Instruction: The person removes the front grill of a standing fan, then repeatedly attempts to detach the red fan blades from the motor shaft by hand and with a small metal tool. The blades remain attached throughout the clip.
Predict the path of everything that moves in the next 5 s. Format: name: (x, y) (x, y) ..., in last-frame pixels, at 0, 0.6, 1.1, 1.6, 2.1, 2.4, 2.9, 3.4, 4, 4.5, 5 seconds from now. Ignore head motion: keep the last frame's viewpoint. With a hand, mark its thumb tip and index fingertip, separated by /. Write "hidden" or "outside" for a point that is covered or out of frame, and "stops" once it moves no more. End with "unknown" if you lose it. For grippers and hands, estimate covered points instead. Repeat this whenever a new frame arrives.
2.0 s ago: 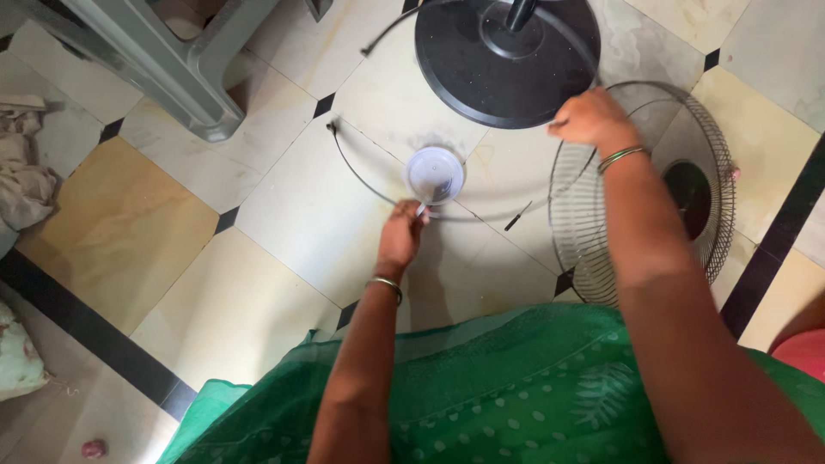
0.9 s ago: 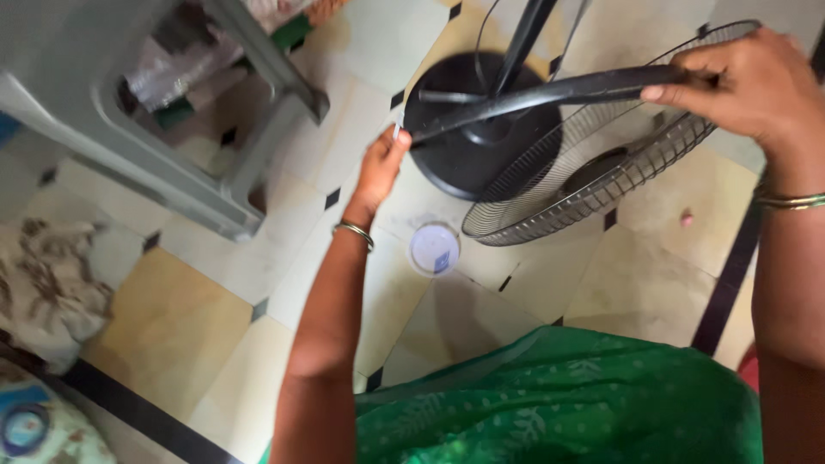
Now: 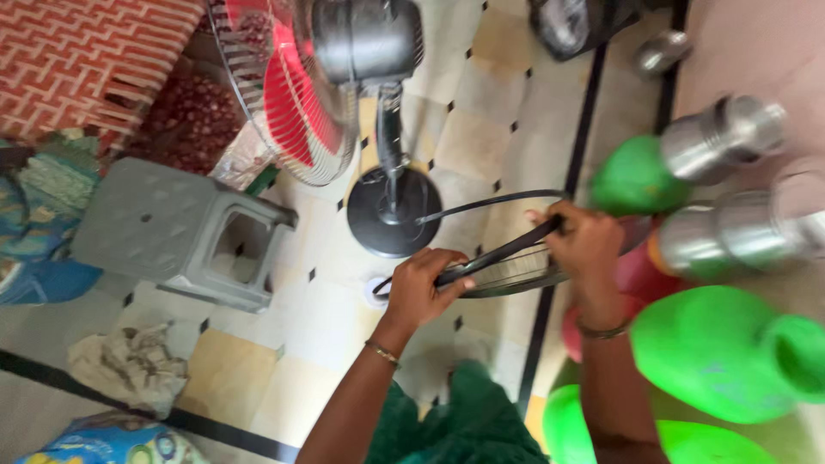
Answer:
round wire front fan grill: (522, 268) (741, 298) (759, 313) outside (800, 81) (811, 34) outside (707, 192) (678, 213) (654, 241) (654, 241)
black plastic grill clamp ring: (505, 247) (769, 254) outside outside (753, 92) (811, 46) outside (703, 202) (674, 220) (656, 248) (656, 248)
small metal spoon-like tool: (454, 268) (556, 268) (665, 267) (630, 222) (594, 216) (578, 214) (559, 211) (545, 205) (546, 178) (525, 160) outside
left hand: (471, 277)/(462, 256) (622, 303)/(600, 269) (672, 300)/(644, 274) (622, 267)/(604, 230) (583, 235)/(595, 217) (592, 202)/(607, 186) (573, 213)/(568, 209) (551, 208)/(550, 209) (556, 182)/(545, 193) (532, 161)/(534, 173) outside
right hand: (529, 212)/(552, 218) (745, 274)/(758, 250) outside (662, 347)/(720, 322) (648, 292)/(671, 283) (652, 261)/(676, 255) (629, 233)/(646, 231) (545, 276)/(548, 272) (537, 292)/(531, 296) (533, 252)/(540, 258) (775, 195)/outside

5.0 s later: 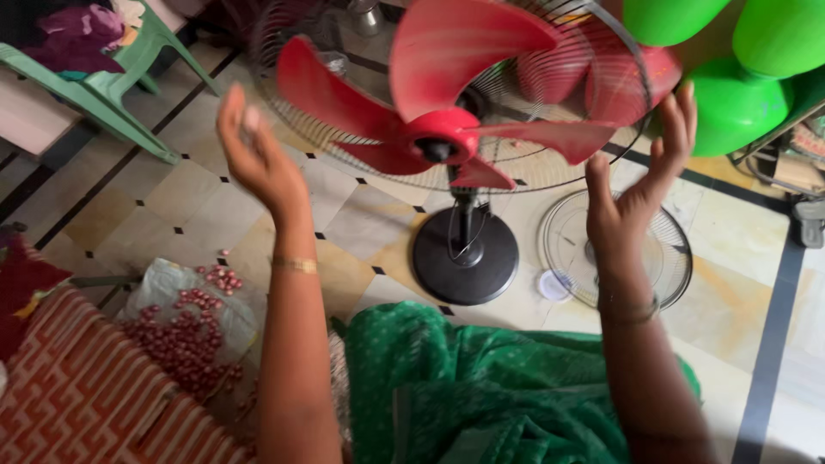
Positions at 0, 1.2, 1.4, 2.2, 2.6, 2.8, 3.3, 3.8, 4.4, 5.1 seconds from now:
small metal spoon-like tool: (250, 124) (198, 164) (170, 148) (255, 28) (251, 38) (255, 39) hidden hidden hidden (395, 150)
black round blade lock cap: (437, 151) (437, 151) (437, 151) (437, 147) (440, 140) (439, 139) (439, 134) (443, 144) (434, 151) (441, 151)
black pedestal fan with rear guard: (462, 180) (409, 173) (415, 187) (410, 195) (408, 199) (411, 196) (415, 184) stops
left hand: (250, 116)/(234, 92) (204, 136)/(212, 133) (183, 122)/(187, 122) (314, 32)/outside (318, 35)/(317, 15) (346, 55)/outside (342, 47)/outside (373, 67)/outside (342, 100)/(292, 90) (425, 153)/(393, 150)
right hand: (596, 153)/(667, 117) (530, 100)/(591, 62) (434, 171)/(457, 145) (439, 139)/(448, 154) (464, 131)/(436, 154) (450, 131)/(425, 158) (434, 134)/(435, 146) (427, 140)/(452, 150) (417, 145)/(439, 151) (428, 157)/(458, 136)

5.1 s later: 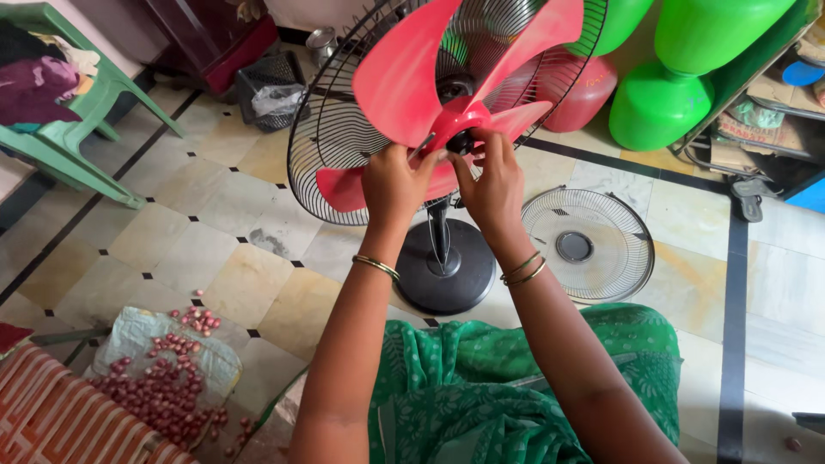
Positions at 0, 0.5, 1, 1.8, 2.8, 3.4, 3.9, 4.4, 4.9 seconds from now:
right hand: (449, 154)/(475, 135) (462, 136)/(473, 144) (467, 144)/(484, 137) (477, 144)/(479, 142) (458, 152)/(474, 138) (468, 144)/(480, 142) (461, 153)/(478, 143) (457, 152)/(473, 141) (453, 156)/(475, 146)

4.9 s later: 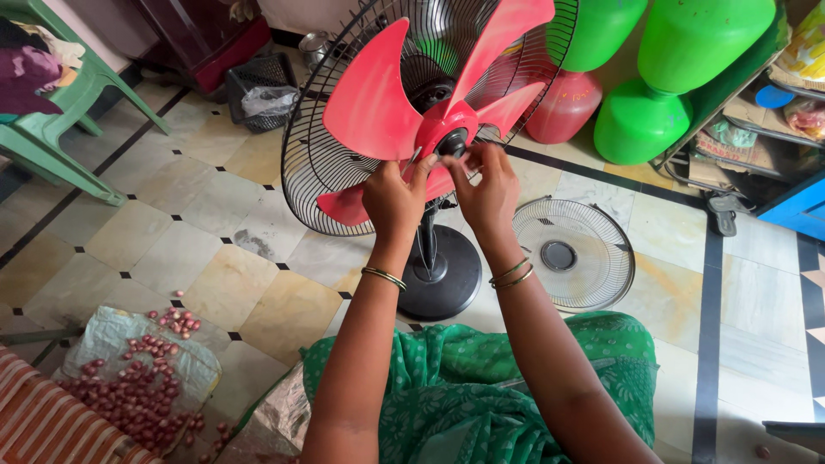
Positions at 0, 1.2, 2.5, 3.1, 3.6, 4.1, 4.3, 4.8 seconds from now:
small metal spoon-like tool: (414, 157) (418, 157) (408, 162) (401, 180) (381, 225) (369, 213) (373, 210) (304, 215)
red fan blades: (447, 131) (451, 134) (445, 135) (443, 136) (430, 147) (440, 140) stops
black round blade lock cap: (452, 143) (457, 148) (502, 181) (477, 162) (461, 165) (523, 164) (502, 158) (484, 164)
left hand: (434, 155)/(407, 160) (437, 155)/(411, 158) (432, 159)/(406, 157) (428, 174)/(408, 184) (396, 200)/(396, 196) (375, 180)/(358, 166) (380, 182)/(353, 172) (333, 188)/(321, 184)
right hand: (446, 159)/(467, 150) (448, 167)/(469, 147) (533, 153)/(497, 158) (452, 155)/(476, 115) (446, 166)/(441, 124) (502, 143)/(507, 132) (482, 149)/(495, 125) (462, 152)/(479, 121)

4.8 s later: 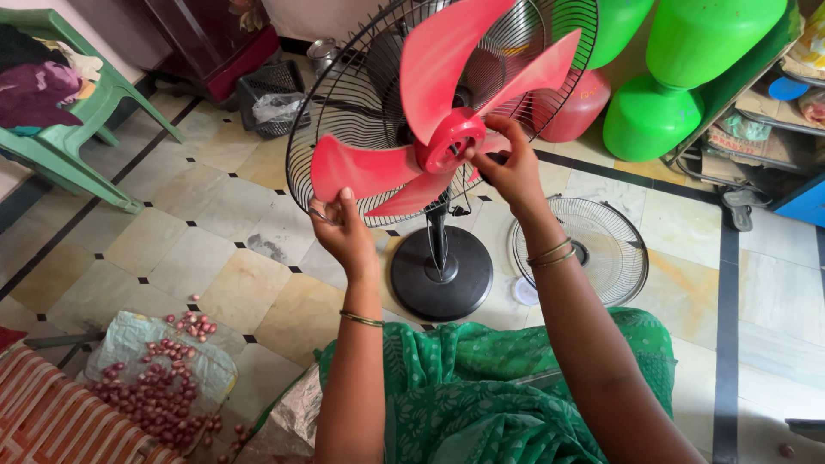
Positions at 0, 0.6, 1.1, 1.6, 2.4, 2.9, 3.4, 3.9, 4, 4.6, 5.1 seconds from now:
small metal spoon-like tool: (318, 215) (317, 158) (315, 83) (305, 75) (311, 69) (321, 51) stops
black round blade lock cap: (494, 162) (493, 140) (490, 142) (488, 145) hidden hidden (457, 168) (521, 156) (525, 144) (460, 152) (474, 166)
left hand: (346, 189)/(335, 185) (330, 110)/(290, 92) (342, 69)/(335, 47) (320, 58)/(326, 57) (339, 60)/(334, 54) (324, 63)/(333, 52) (311, 55)/(329, 88) (311, 60)/(332, 77) (313, 56)/(327, 86) (313, 56)/(318, 96) (311, 64)/(330, 79)
right hand: (471, 152)/(488, 121) (466, 152)/(472, 120) (466, 135)/(446, 115) (462, 153)/(465, 119) (462, 145)/(442, 114) (443, 210)/(432, 193) (443, 176)/(432, 126) (494, 145)/(509, 108) (495, 132)/(517, 83) (450, 150)/(446, 104) (437, 232)/(442, 228)

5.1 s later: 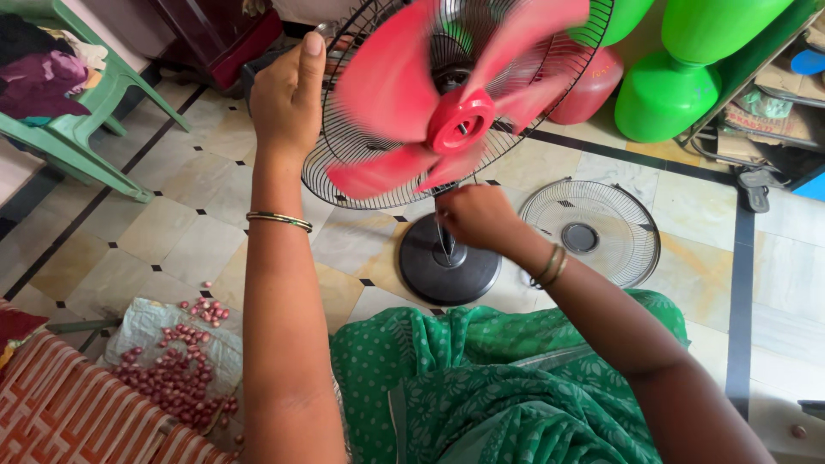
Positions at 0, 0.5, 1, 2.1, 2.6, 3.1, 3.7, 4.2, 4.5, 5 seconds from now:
black round blade lock cap: (480, 151) (495, 164) (467, 156) (473, 153) (467, 148) (490, 149) (479, 145) (469, 142) (467, 151) (486, 158)
left hand: (310, 48)/(330, 64) (317, 44)/(322, 84) (317, 45)/(319, 89) (322, 34)/(324, 81) (324, 38)/(338, 63) (329, 43)/(340, 68) (325, 46)/(326, 88) (324, 44)/(334, 76) (325, 45)/(332, 82) (324, 48)/(328, 85)
right hand: (443, 220)/(449, 215) (461, 154)/(512, 109) (424, 152)/(500, 91) (444, 161)/(471, 114) (438, 149)/(490, 87) (450, 149)/(517, 91) (461, 187)/(465, 172) (430, 145)/(492, 80) (427, 148)/(498, 88) (445, 164)/(493, 111)

